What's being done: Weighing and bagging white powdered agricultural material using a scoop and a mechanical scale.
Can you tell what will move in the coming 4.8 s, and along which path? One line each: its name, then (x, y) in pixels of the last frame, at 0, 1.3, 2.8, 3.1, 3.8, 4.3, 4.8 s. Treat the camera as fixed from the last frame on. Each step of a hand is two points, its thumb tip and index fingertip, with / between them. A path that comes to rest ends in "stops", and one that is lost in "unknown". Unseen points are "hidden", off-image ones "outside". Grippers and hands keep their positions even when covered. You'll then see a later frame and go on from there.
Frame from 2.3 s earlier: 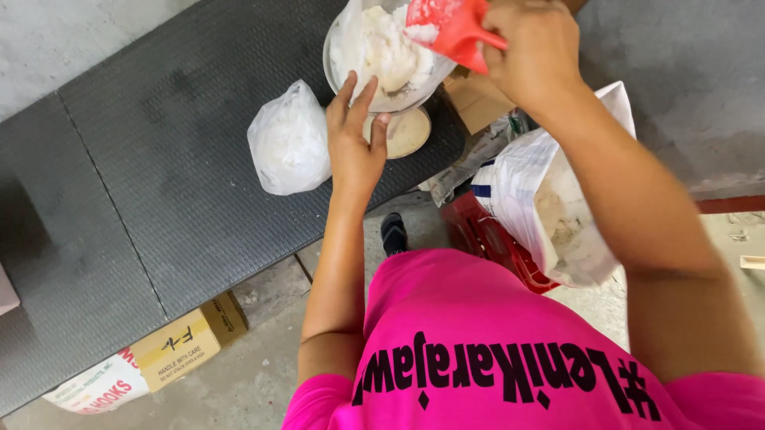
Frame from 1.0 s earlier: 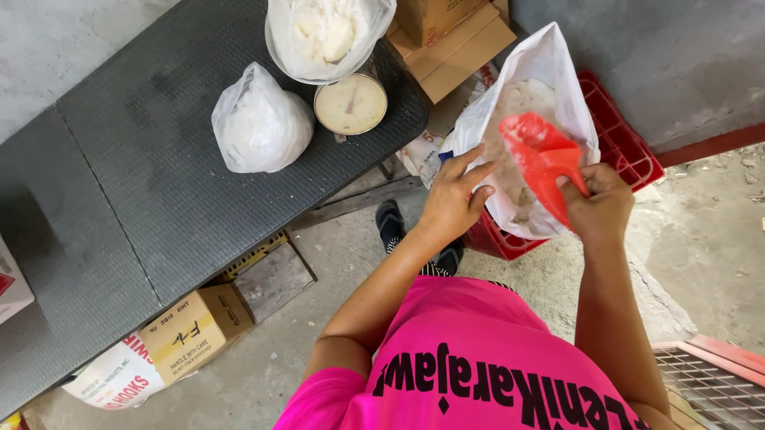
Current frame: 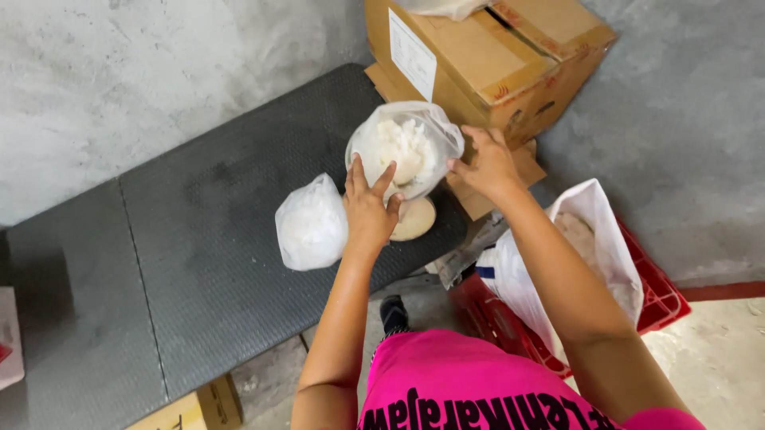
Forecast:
translucent plastic bag of white powder: (403, 148) (387, 153) (405, 156) (405, 156) (391, 166) (388, 166) (408, 189)
left hand: (400, 197)/(395, 163) (335, 134)/(328, 114) (423, 302)/(399, 273) (403, 254)/(380, 228) (325, 154)/(320, 142) (342, 155)/(331, 149) (386, 159)/(393, 158)
right hand: (449, 164)/(465, 128) (425, 106)/(430, 105) (543, 322)/(571, 285) (516, 284)/(538, 249) (457, 120)/(463, 123) (452, 125)/(458, 123) (422, 142)/(410, 134)

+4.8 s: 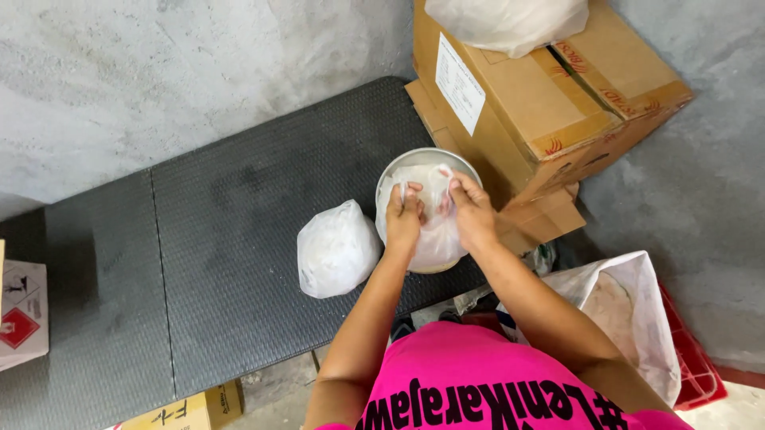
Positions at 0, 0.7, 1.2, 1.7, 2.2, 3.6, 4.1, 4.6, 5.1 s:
translucent plastic bag of white powder: (430, 221) (430, 218) (422, 216) (414, 214) (410, 208) (410, 192) (400, 190) (410, 206) (408, 211)
left hand: (412, 190)/(419, 190) (429, 196)/(437, 181) (422, 202)/(421, 198) (423, 212)/(417, 207) (386, 185)/(381, 187) (399, 219)/(398, 173) (370, 192)/(354, 152) (366, 187)/(363, 180) (368, 193)/(365, 194)
right hand: (454, 180)/(442, 169) (428, 211)/(420, 199) (431, 205)/(429, 202) (436, 219)/(432, 214) (435, 215)/(432, 207) (410, 211)/(410, 180) (417, 220)/(425, 178) (444, 225)/(433, 204) (452, 216)/(441, 215)

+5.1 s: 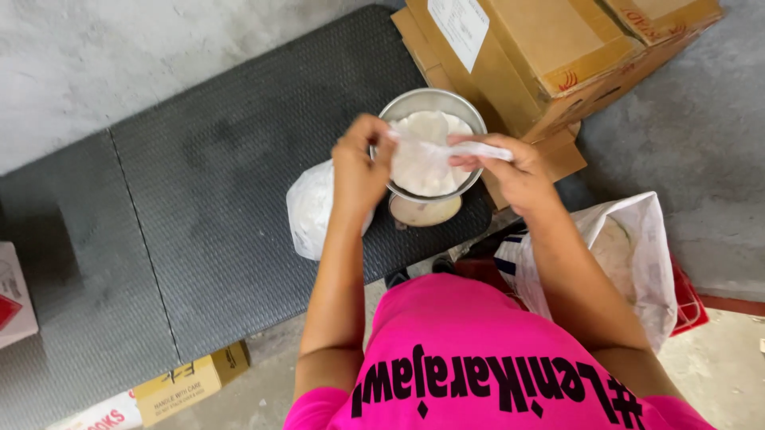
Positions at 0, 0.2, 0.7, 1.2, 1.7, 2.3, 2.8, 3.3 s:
left hand: (390, 133)/(387, 134) (426, 172)/(426, 172) (437, 152)/(446, 127) (430, 142)/(428, 141) (441, 152)/(440, 148) (441, 155)/(441, 147) (441, 143)/(440, 145) (413, 127)/(413, 126)
right hand: (480, 156)/(469, 154) (444, 163)/(441, 146) (444, 163)/(443, 159) (442, 154)/(458, 148) (450, 147)/(443, 131) (456, 156)/(450, 145) (448, 164)/(446, 151) (447, 164)/(445, 158)

